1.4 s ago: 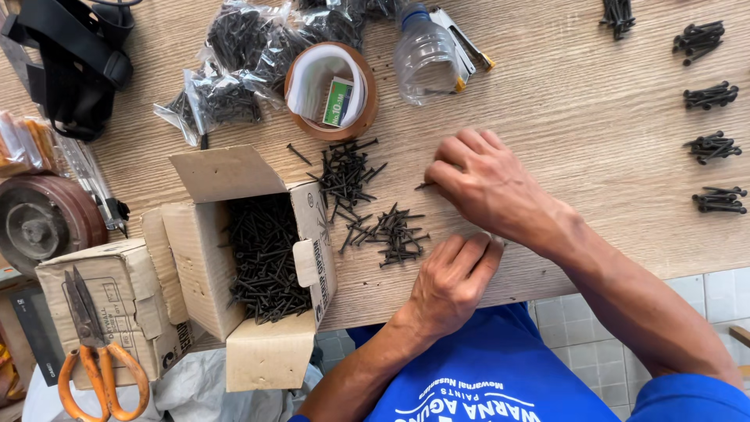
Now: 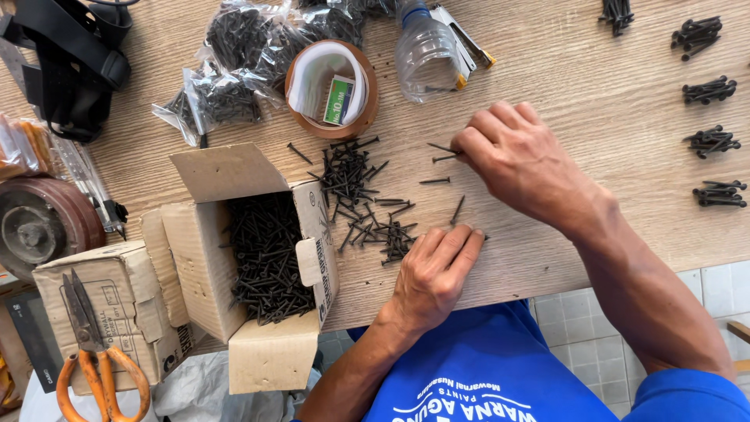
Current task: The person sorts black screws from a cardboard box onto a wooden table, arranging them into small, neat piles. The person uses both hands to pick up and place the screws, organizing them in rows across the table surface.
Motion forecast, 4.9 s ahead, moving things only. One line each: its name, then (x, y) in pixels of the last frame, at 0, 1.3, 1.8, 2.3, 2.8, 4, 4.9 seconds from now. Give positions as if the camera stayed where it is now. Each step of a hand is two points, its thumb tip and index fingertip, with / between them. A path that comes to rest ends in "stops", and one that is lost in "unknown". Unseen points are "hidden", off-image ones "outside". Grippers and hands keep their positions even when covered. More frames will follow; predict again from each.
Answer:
small bunch of black screws: hidden hidden hidden hidden (452, 209) (491, 228) (544, 177)
left hand: (472, 243)/(482, 234) (472, 246)/(478, 250) (480, 249)/(485, 241) (477, 248)/(483, 243) (476, 250)/(484, 243) (484, 237)/(494, 202) (536, 231)/(535, 202)
right hand: (455, 150)/(473, 151) (408, 193)/(415, 191) (459, 158)/(468, 146) (438, 173)/(444, 169) (449, 204)/(448, 197) (495, 235)/(489, 215) (543, 184)/(560, 172)

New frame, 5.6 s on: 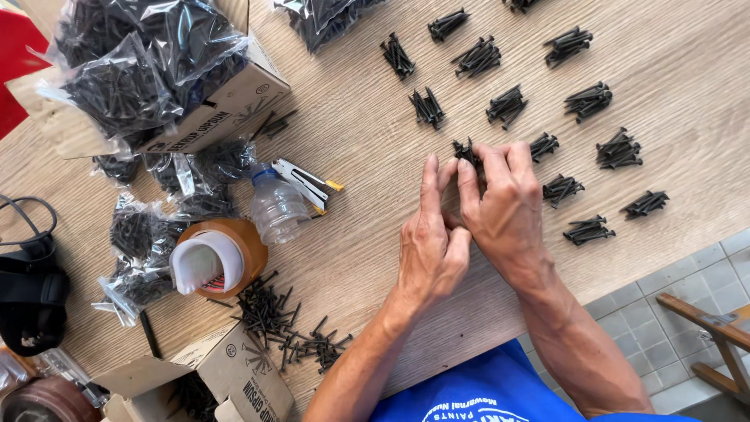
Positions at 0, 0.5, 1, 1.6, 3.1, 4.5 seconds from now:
small bunch of black screws: hidden hidden hidden (346, 312) hidden (391, 306)
left hand: (452, 232)/(430, 154) (453, 232)/(430, 161) (310, 359)/(303, 338) (322, 356)/(312, 339) (330, 339)/(324, 324) (325, 342)/(317, 324)
right hand: (469, 161)/(474, 145) (463, 166)/(478, 143) (344, 344)/(330, 326) (375, 307)/(372, 306) (378, 310)/(379, 310) (390, 311)/(388, 305)

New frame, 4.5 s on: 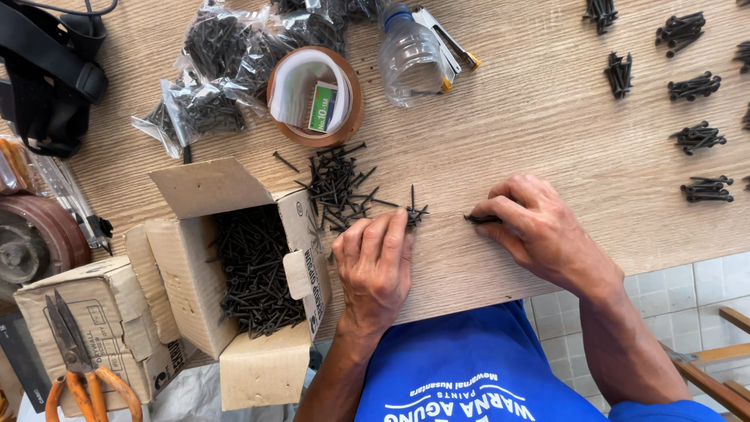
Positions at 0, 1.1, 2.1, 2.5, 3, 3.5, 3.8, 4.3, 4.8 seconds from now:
left hand: (408, 233)/(407, 210) (389, 229)/(386, 228) (387, 221)/(385, 216) (379, 212)/(379, 210) (375, 216)/(375, 212) (374, 218)/(374, 215) (375, 218)/(375, 215) (386, 219)/(385, 214) (456, 181)/(457, 180)
right hand: (477, 224)/(478, 216) (438, 203)/(441, 205) (436, 176)/(432, 169) (405, 170)/(410, 169) (433, 221)/(438, 229) (401, 195)/(400, 179) (406, 180)/(401, 178) (420, 162)/(412, 165) (494, 188)/(485, 189)

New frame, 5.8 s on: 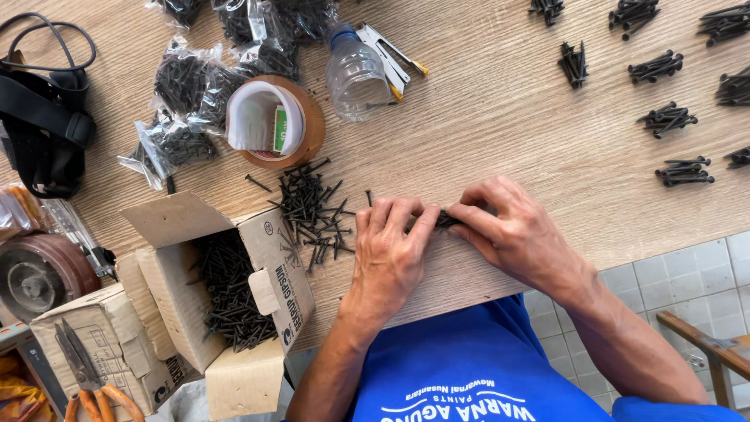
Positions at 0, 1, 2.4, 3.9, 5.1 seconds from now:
small bunch of black screws: (446, 219) (589, 119) (573, 131) stops
small bunch of black screws: hidden hidden hidden (382, 212) (405, 256)
left hand: (433, 226)/(437, 213) (537, 206)/(572, 122) (350, 274)/(349, 255) (370, 269)/(365, 253) (399, 264)/(402, 259)
right hand: (453, 225)/(448, 212) (587, 125)/(596, 116) (418, 200)/(403, 206) (399, 217)/(377, 211) (385, 220)/(390, 224)

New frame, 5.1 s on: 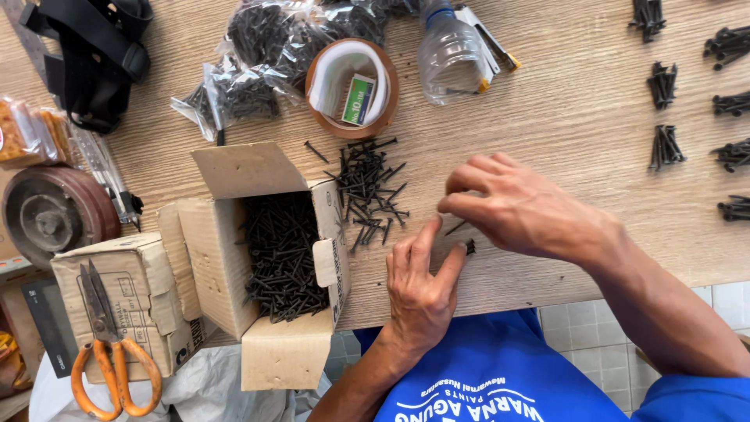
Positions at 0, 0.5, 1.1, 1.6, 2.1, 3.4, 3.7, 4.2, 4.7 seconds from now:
small bunch of black screws: (468, 247) (448, 270) (448, 271) (460, 266) (472, 261) (471, 261) (473, 254) (473, 262) (473, 262)
left hand: (461, 254)/(462, 250) (431, 272)/(445, 268) (428, 271)/(446, 264) (447, 264)/(457, 263) (451, 261)/(469, 256) (452, 261)/(469, 254) (452, 264)/(468, 257) stops
right hand: (450, 208)/(454, 213) (408, 223)/(414, 218) (413, 214)/(405, 206) (475, 222)/(460, 214) (469, 236)/(464, 213) (405, 208)/(407, 198) (437, 192)/(435, 187) (402, 243)/(403, 233) (402, 220)/(406, 218)

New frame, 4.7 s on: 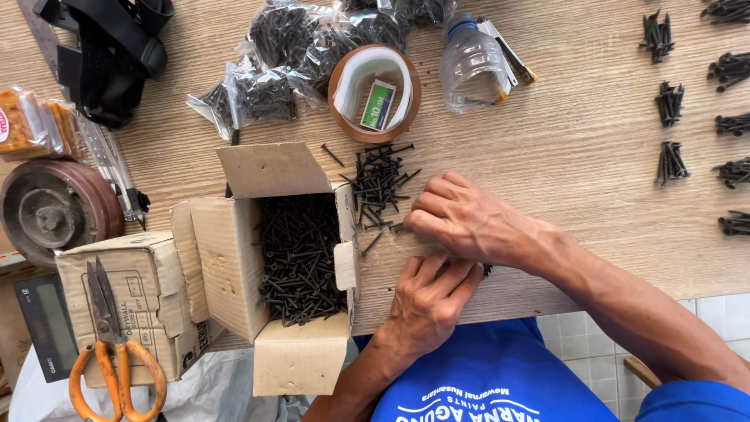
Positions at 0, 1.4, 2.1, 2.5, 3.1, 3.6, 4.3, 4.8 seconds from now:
small bunch of black screws: (484, 270) (497, 260) (515, 257) (549, 250) (692, 221) (698, 227) (685, 219) (685, 219)
left hand: (464, 274)/(478, 267) (476, 275)/(490, 266) (503, 270)/(503, 241) (514, 259)/(529, 250) (630, 258)/(668, 231) (635, 258)/(681, 230) (590, 253)/(621, 235) (408, 256)/(384, 233)
right hand: (415, 226)/(418, 224) (497, 196)/(492, 183) (508, 273)/(507, 236) (529, 263)/(523, 243) (664, 223)/(685, 214) (673, 237)/(694, 219) (649, 238)/(664, 227) (460, 221)/(455, 218)

